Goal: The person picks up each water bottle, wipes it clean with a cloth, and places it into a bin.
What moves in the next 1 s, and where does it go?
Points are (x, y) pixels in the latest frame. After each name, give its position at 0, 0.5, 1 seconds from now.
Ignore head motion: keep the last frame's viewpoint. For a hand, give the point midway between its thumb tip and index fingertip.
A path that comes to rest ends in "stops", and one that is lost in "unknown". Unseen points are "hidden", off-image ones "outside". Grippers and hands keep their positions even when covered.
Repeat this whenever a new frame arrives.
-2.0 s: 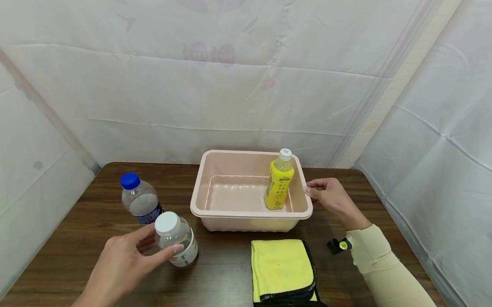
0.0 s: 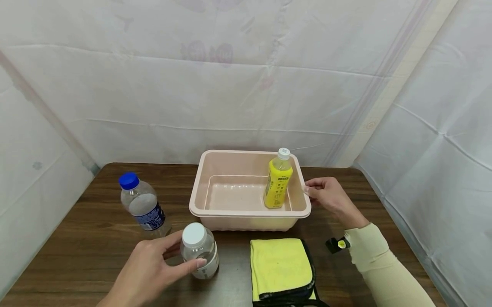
clear bottle with white cap: (200, 252) (208, 253) (215, 257)
left hand: (192, 247) (202, 249) (211, 252)

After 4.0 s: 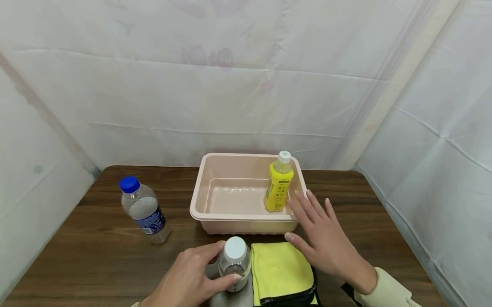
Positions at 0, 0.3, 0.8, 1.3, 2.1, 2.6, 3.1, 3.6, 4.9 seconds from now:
clear bottle with white cap: (234, 264) (235, 265) (235, 264) (234, 264) (235, 263) (235, 264) (236, 261) (238, 261) (245, 263)
yellow cloth with black trim: (283, 274) (283, 274) (283, 274) (283, 274) (284, 271) (267, 270) (257, 266) (257, 272) (267, 292)
left hand: (233, 262) (233, 260) (233, 260) (233, 261) (234, 261) (229, 256) (231, 263) (234, 263) (243, 255)
right hand: (281, 217) (273, 235) (263, 252) (252, 277) (258, 277) (256, 265) (249, 258) (259, 260) (260, 276)

